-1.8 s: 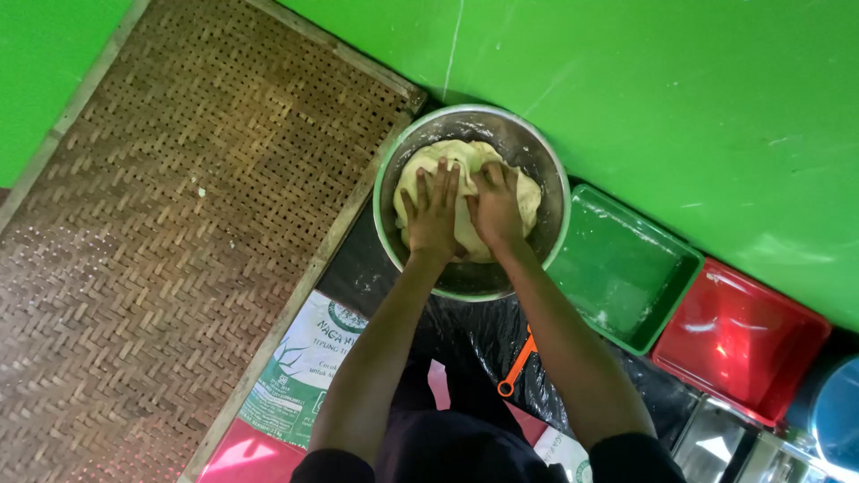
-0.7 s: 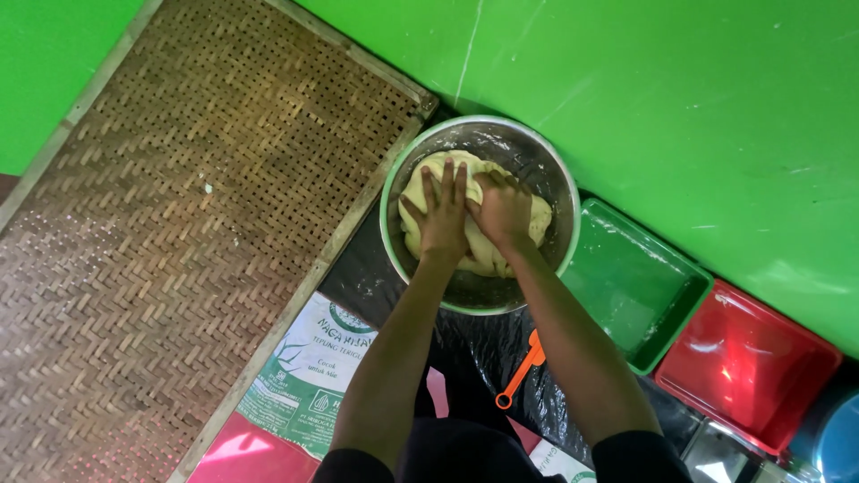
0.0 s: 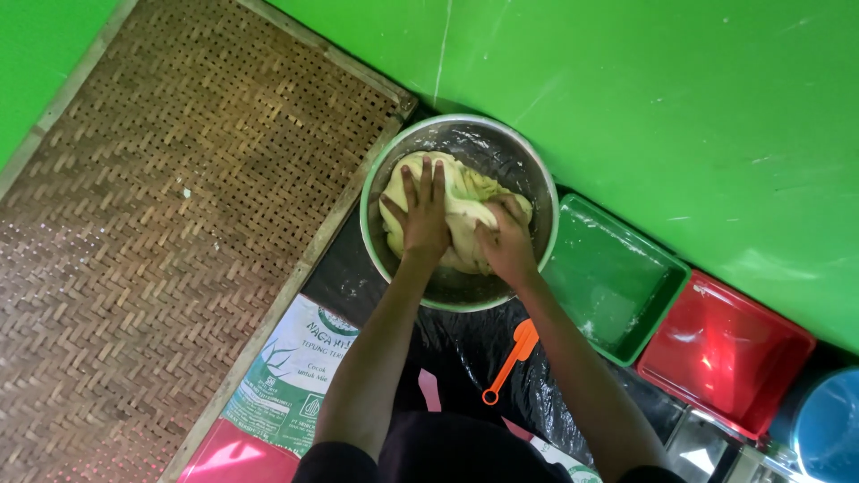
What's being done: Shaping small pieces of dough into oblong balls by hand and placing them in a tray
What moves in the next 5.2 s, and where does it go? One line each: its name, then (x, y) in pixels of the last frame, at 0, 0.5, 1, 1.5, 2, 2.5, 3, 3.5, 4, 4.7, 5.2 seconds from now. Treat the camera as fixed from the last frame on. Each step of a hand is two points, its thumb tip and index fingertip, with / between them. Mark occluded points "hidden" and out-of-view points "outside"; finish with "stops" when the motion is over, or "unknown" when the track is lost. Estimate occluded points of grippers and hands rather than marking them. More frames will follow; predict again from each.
small oblong piece of dough: (472, 212) (465, 209) (462, 208) (481, 209) (499, 212) (508, 198) (497, 207) (513, 225) (516, 218) (554, 240) (532, 269)
left hand: (438, 230)/(436, 165) (486, 249)/(445, 175) (463, 223)/(444, 174) (466, 219)/(443, 169) (485, 221)/(446, 169) (501, 229)/(472, 165) (485, 216)/(493, 173) (481, 212)/(493, 174) (495, 216)/(507, 192) (517, 222)/(507, 170) (526, 233)/(542, 233)
right hand: (481, 216)/(478, 211) (473, 232)/(451, 183) (464, 214)/(462, 200) (473, 216)/(479, 206) (497, 220)/(506, 209) (501, 205)/(520, 182) (487, 220)/(490, 193) (509, 237)/(511, 220) (500, 216)/(512, 195) (569, 227)/(555, 215) (558, 255)/(559, 236)

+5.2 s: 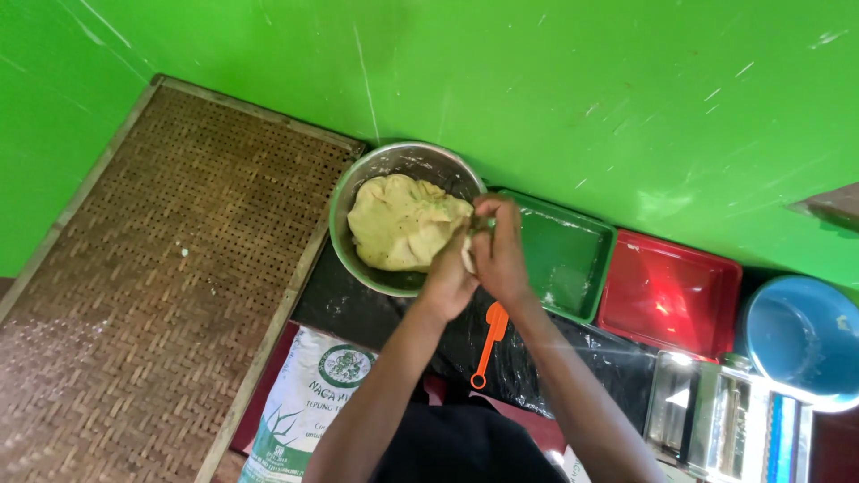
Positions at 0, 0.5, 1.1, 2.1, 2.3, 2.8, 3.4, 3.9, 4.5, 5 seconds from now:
small oblong piece of dough: (470, 251) (467, 263) (463, 282) (473, 246) (467, 254) (463, 258) (464, 258) (490, 263) (483, 264) (456, 271)
left hand: (460, 224)/(478, 225) (447, 219)/(495, 208) (446, 213)/(462, 187) (461, 233)/(471, 221) (477, 238)/(472, 234) (458, 248)/(463, 227) (465, 257)/(464, 221) (491, 249)/(465, 202) (465, 236)/(480, 209) (417, 192)/(436, 153)
right hand: (482, 231)/(475, 213) (461, 255)/(448, 206) (473, 293)/(444, 248) (502, 230)/(459, 217) (509, 233)/(487, 187) (488, 236)/(467, 206) (473, 249)/(458, 224) (479, 254)/(473, 239) (513, 213)/(497, 172) (485, 286)/(460, 222)

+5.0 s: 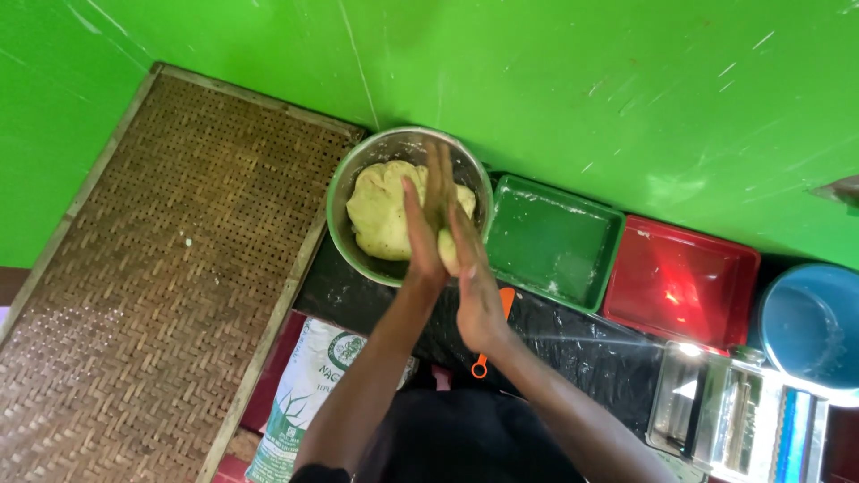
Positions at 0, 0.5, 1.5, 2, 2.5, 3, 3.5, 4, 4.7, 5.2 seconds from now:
small oblong piece of dough: (450, 251) (450, 254) (478, 252) (473, 255) (480, 250) (473, 238) (521, 220) (516, 213) (528, 214) (528, 214)
left hand: (408, 171)/(431, 132) (390, 170)/(425, 152) (435, 202)/(467, 185) (426, 219)/(446, 204) (449, 225)/(477, 216) (435, 219)/(463, 215) (451, 246)/(468, 239) (410, 268)/(425, 264) (411, 251)/(406, 238) (430, 256)/(414, 195)
right hand: (476, 264)/(453, 201) (481, 269)/(453, 210) (495, 203)/(466, 176) (494, 202)/(485, 171) (524, 201)/(538, 162) (487, 265)/(492, 225) (525, 234)/(533, 217) (520, 223)/(530, 207) (481, 223)/(478, 198) (423, 239)/(427, 204)

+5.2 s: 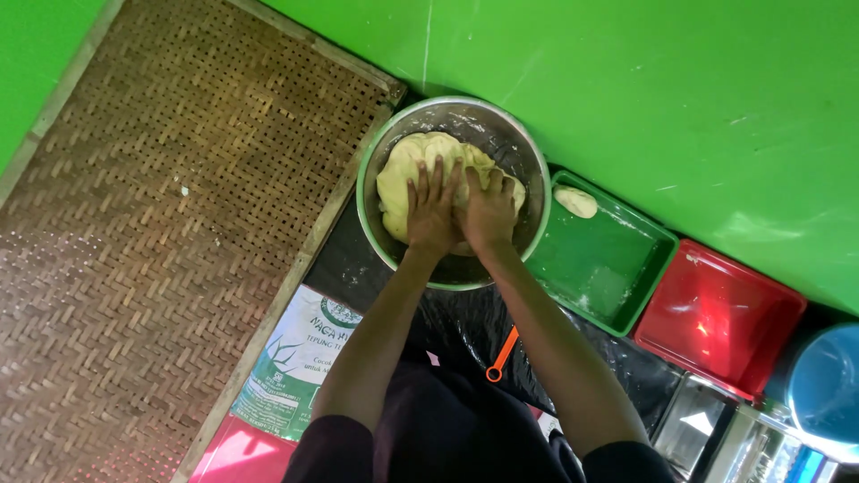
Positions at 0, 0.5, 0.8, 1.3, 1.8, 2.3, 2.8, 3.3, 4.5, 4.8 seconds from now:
small oblong piece of dough: hidden hidden (476, 207) (496, 214) (502, 190) (498, 198) (497, 205) (497, 211) (469, 257) (495, 251)
left hand: (462, 230)/(458, 160) (472, 229)/(464, 162) (473, 218)/(463, 158) (471, 219)/(465, 157) (490, 223)/(467, 155) (476, 212)/(481, 160) (476, 214)/(483, 163) (470, 214)/(477, 165) (471, 169)/(525, 162) (509, 193)/(508, 150)
right hand: (457, 209)/(469, 172) (465, 199)/(474, 180) (469, 217)/(474, 205) (500, 223)/(494, 215) (487, 194)/(518, 168) (477, 210)/(492, 193) (495, 208)/(496, 202) (486, 205)/(489, 192) (478, 237)/(466, 230) (511, 235)/(503, 181)

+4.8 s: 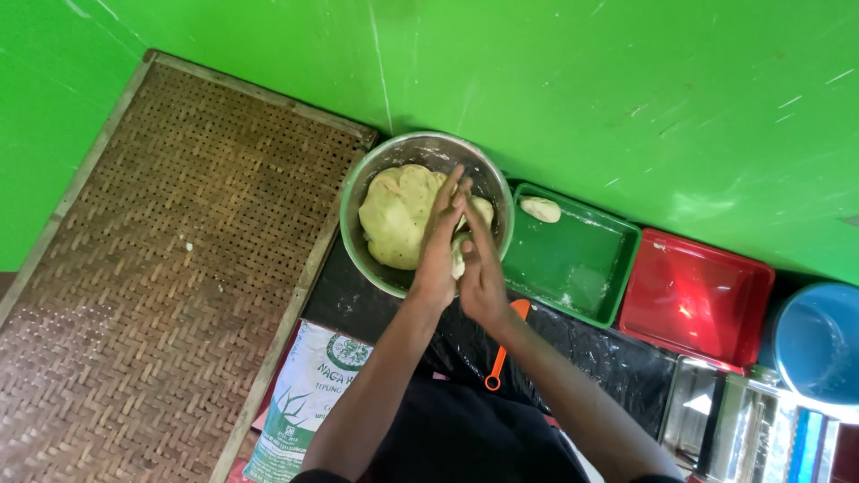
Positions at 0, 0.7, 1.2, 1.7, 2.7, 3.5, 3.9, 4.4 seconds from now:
small oblong piece of dough: (459, 258) (432, 258) (444, 268) (448, 268) (418, 257) (457, 244) (434, 240) (419, 243)
left hand: (460, 204)/(461, 175) (385, 202)/(414, 165) (413, 230)/(418, 186) (408, 247)/(416, 205) (353, 184)/(379, 137) (396, 226)/(431, 181) (373, 197)/(419, 170) (371, 198)/(417, 180)
right hand: (468, 240)/(456, 198) (440, 265)/(429, 210) (444, 242)/(430, 186) (462, 229)/(448, 177) (441, 285)/(425, 202) (483, 176)/(472, 153) (468, 202)/(447, 196) (433, 234)/(422, 177)

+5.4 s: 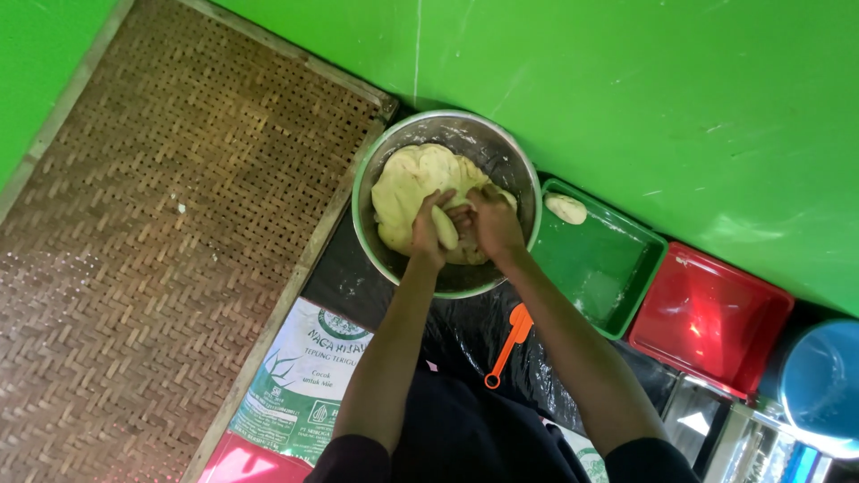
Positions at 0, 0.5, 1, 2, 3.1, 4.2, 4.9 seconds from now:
small oblong piece of dough: (444, 227) (443, 229) (443, 228) (449, 218) (467, 201) (486, 223) (462, 256)
tiny scrap of dough: hidden (490, 201) (500, 195) (526, 178) (479, 235) hidden hidden
left hand: (437, 188)/(453, 190) (434, 195)/(452, 188) (434, 194)/(451, 187) (438, 186)/(453, 186) (485, 195)/(488, 173) (470, 168)/(517, 162) (411, 168)/(453, 119)
right hand: (471, 218)/(469, 200) (496, 195)/(496, 193) (479, 214)/(478, 181) (517, 182)/(519, 174) (495, 239)/(482, 231) (491, 228)/(492, 220) (495, 293)/(476, 201)

